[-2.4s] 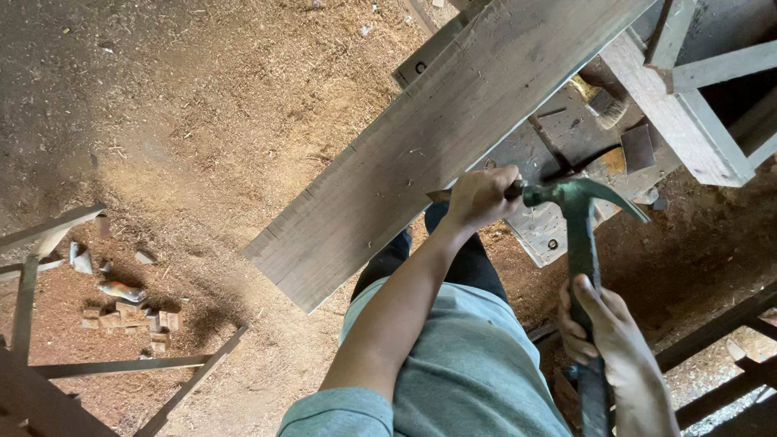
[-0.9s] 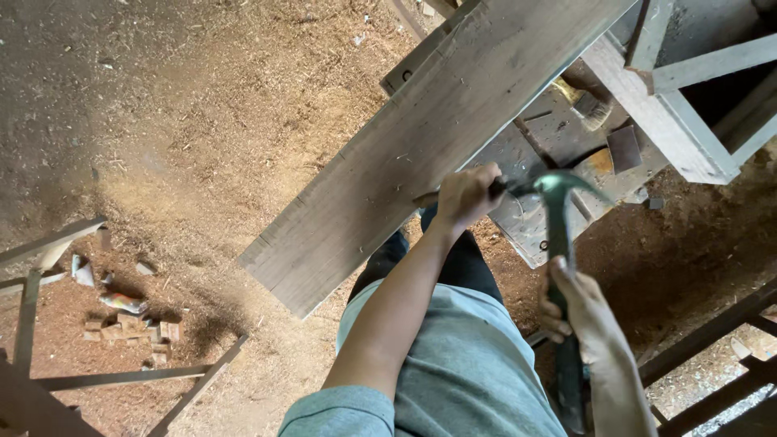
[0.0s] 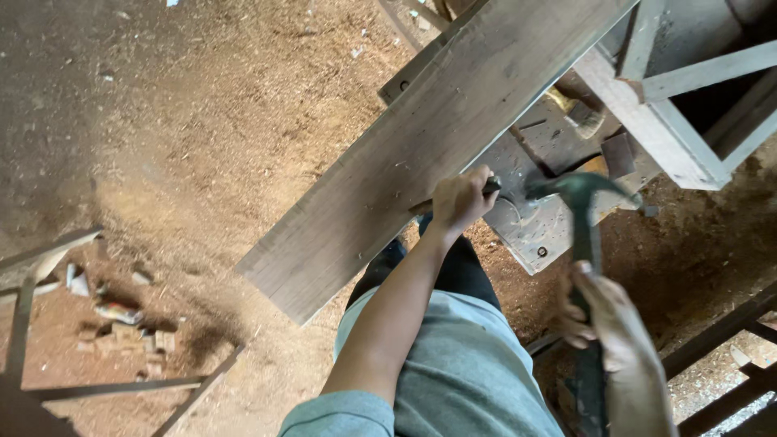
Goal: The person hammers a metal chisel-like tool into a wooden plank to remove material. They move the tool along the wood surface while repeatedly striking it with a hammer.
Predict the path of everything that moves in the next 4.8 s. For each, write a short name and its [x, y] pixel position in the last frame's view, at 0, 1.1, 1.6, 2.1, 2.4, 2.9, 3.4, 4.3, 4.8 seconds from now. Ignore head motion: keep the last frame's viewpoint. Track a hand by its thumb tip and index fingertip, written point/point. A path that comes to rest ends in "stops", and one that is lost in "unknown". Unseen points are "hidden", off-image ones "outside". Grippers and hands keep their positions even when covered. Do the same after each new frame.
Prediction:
dark green claw hammer: [584, 261] [573, 244] [554, 250] [558, 257] [608, 238] [586, 234] [602, 222] [594, 234] [555, 241]
right hand: [579, 263]/[566, 289] [576, 258]/[562, 288] [559, 268]/[551, 288] [558, 274]/[552, 297] [598, 256]/[579, 278] [578, 254]/[557, 276] [581, 243]/[572, 270] [583, 254]/[568, 278] [552, 263]/[547, 290]

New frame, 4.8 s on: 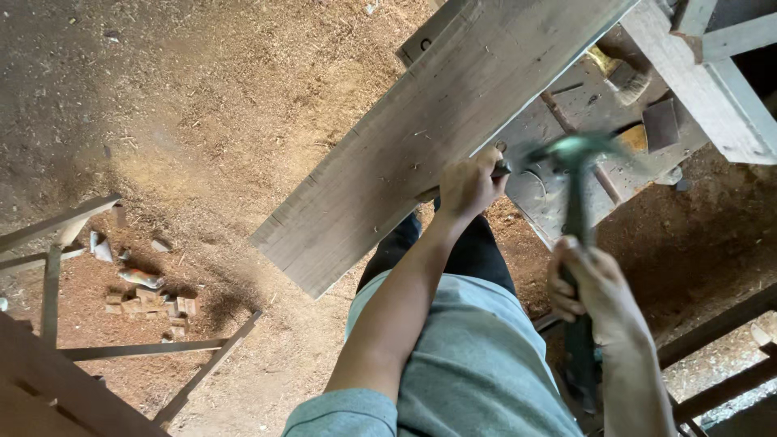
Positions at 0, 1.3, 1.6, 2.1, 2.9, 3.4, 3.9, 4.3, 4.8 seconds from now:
dark green claw hammer: [577, 228] [596, 249] [561, 243] [574, 267] [567, 272] [599, 270] [567, 262] [568, 255] [588, 240]
metal chisel: [464, 182] [458, 182] [451, 191] [471, 191] [474, 188] [481, 184] [472, 184] [466, 184] [471, 178]
left hand: [504, 166]/[495, 164] [502, 166]/[494, 163] [496, 183]/[488, 181] [515, 199]/[512, 190] [515, 191]/[506, 196] [522, 184]/[513, 184] [509, 179]/[502, 185] [511, 175]/[501, 177] [512, 165]/[506, 162]
right hand: [572, 251]/[565, 279] [592, 265]/[581, 286] [551, 261]/[565, 299] [572, 284]/[567, 315] [569, 290]/[551, 316] [587, 279]/[562, 299] [567, 277]/[549, 302] [568, 263]/[549, 286] [575, 250]/[556, 273]

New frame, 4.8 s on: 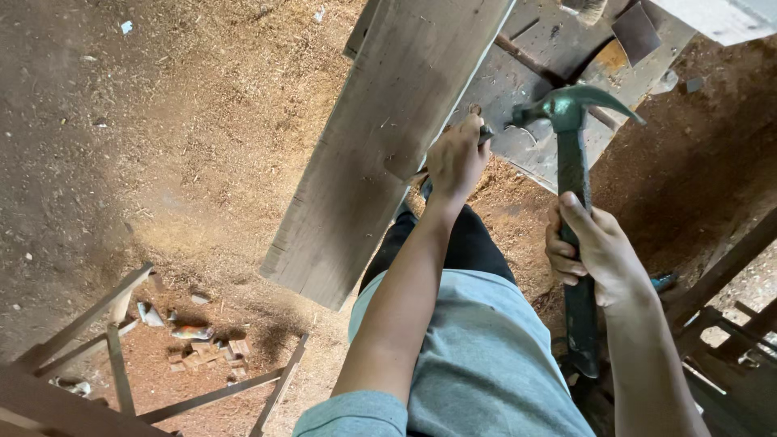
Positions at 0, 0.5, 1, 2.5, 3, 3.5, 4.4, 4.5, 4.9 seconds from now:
dark green claw hammer: [573, 185] [556, 184] [592, 168] [596, 170] [560, 179] [579, 164] [540, 183] [572, 171] [568, 175]
metal chisel: [450, 157] [452, 154] [455, 151] [441, 165] [440, 159] [433, 159] [426, 170] [425, 168] [417, 167]
left hand: [485, 131]/[478, 131] [488, 121]/[482, 133] [490, 122]/[480, 127] [477, 133]/[468, 135] [474, 127]/[467, 134] [465, 127]/[455, 127] [459, 136]/[449, 140] [450, 135]/[443, 135] [444, 139]/[439, 138]
right hand: [563, 198]/[552, 225] [557, 194]/[552, 221] [582, 179]/[570, 212] [581, 183]/[575, 213] [570, 192]/[570, 221] [568, 180]/[565, 214] [547, 190]/[555, 225] [562, 181]/[567, 221] [555, 196]/[558, 231]

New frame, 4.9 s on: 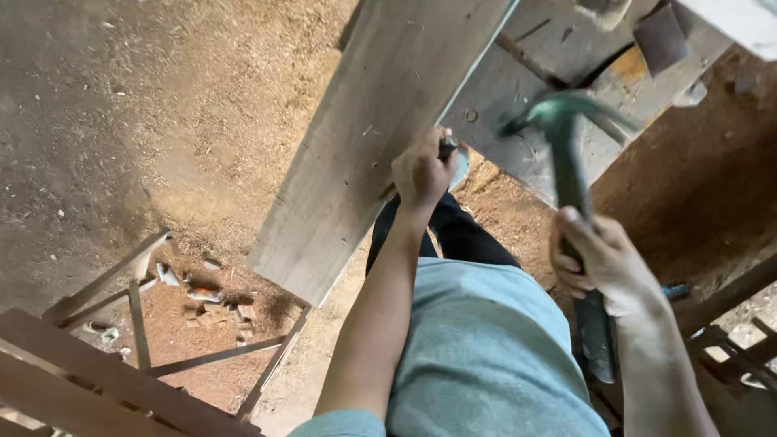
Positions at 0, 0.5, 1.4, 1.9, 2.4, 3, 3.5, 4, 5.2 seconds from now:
dark green claw hammer: [573, 198] [586, 191] [571, 184] [536, 203] [547, 214] [571, 192] [533, 197] [539, 199] [570, 212]
metal chisel: [420, 171] [424, 171] [424, 175] [422, 174] [424, 179] [425, 176] [424, 169] [419, 175] [446, 161]
left hand: [450, 144]/[445, 143] [459, 143]/[447, 144] [461, 149]/[450, 151] [460, 149]/[454, 153] [457, 153]/[448, 151] [458, 148]/[450, 153] [456, 145]/[449, 152] [453, 150]/[442, 148] [483, 148]/[477, 145]
right hand: [558, 218]/[557, 255] [565, 211]/[562, 244] [552, 207]/[551, 238] [547, 216]/[552, 247] [544, 231]/[555, 264] [566, 216]/[560, 241] [545, 220]/[544, 247] [537, 210]/[537, 238] [562, 234]/[557, 263]

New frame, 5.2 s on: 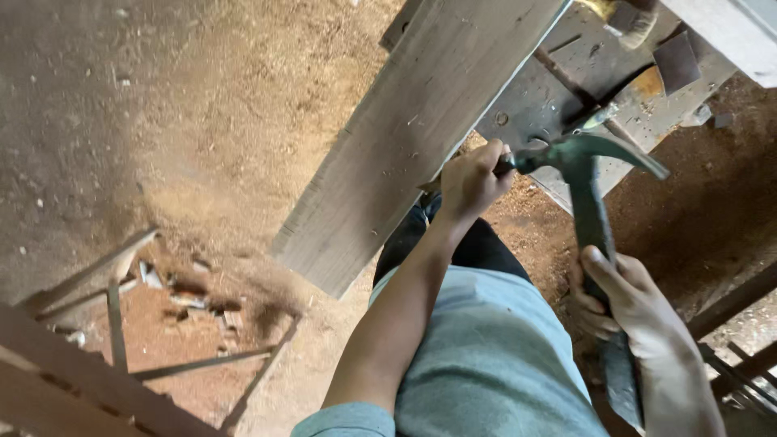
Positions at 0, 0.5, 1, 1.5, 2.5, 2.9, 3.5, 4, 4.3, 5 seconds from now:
dark green claw hammer: [594, 237] [597, 246] [570, 244] [616, 258] [578, 238] [578, 234] [610, 226] [604, 227] [616, 221] [618, 224]
left hand: [506, 165]/[500, 162] [508, 172]/[500, 167] [501, 170]/[491, 178] [519, 162]/[507, 168] [516, 163]/[503, 167] [516, 162]/[502, 166] [518, 146]/[506, 151] [517, 158]/[510, 156] [515, 160]/[508, 160] [515, 154]/[507, 154]
right hand: [584, 258]/[577, 287] [577, 263]/[573, 300] [567, 263]/[569, 300] [606, 285]/[591, 310] [585, 255]/[573, 287] [585, 253]/[572, 280] [602, 245]/[584, 273] [608, 249]/[587, 276] [599, 238]/[584, 267] [599, 242]/[583, 268]

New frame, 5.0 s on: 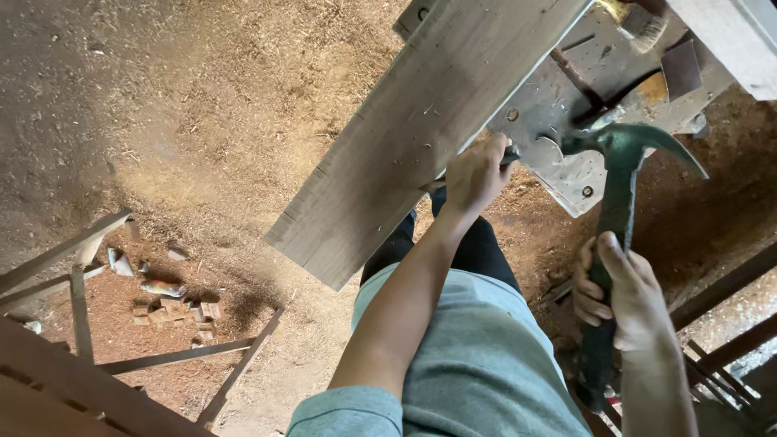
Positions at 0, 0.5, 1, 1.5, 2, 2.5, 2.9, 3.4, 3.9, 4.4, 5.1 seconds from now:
dark green claw hammer: [616, 222] [577, 223] [610, 215] [613, 218] [572, 230] [607, 242] [603, 246] [633, 249] [670, 223] [644, 220] [568, 246]
metal chisel: [471, 171] [467, 171] [467, 167] [463, 175] [465, 174] [463, 178] [460, 181] [463, 181] [460, 182] [458, 187] [453, 186]
left hand: [514, 152]/[506, 152] [507, 149]/[501, 152] [509, 152]/[500, 145] [505, 154]/[498, 153] [508, 156]/[496, 163] [510, 164]/[502, 157] [505, 165]/[495, 161] [505, 170]/[497, 164] [504, 169]/[495, 164] [498, 170]/[490, 167] [495, 169]/[489, 175]
right hand: [597, 240]/[581, 265] [582, 240]/[573, 266] [591, 232]/[576, 260] [593, 233]/[578, 260] [575, 245]/[566, 271] [601, 254]/[583, 278] [602, 255]/[584, 279] [612, 259]/[598, 289] [646, 240]/[624, 267] [629, 240]/[613, 267] [566, 256]/[563, 287]

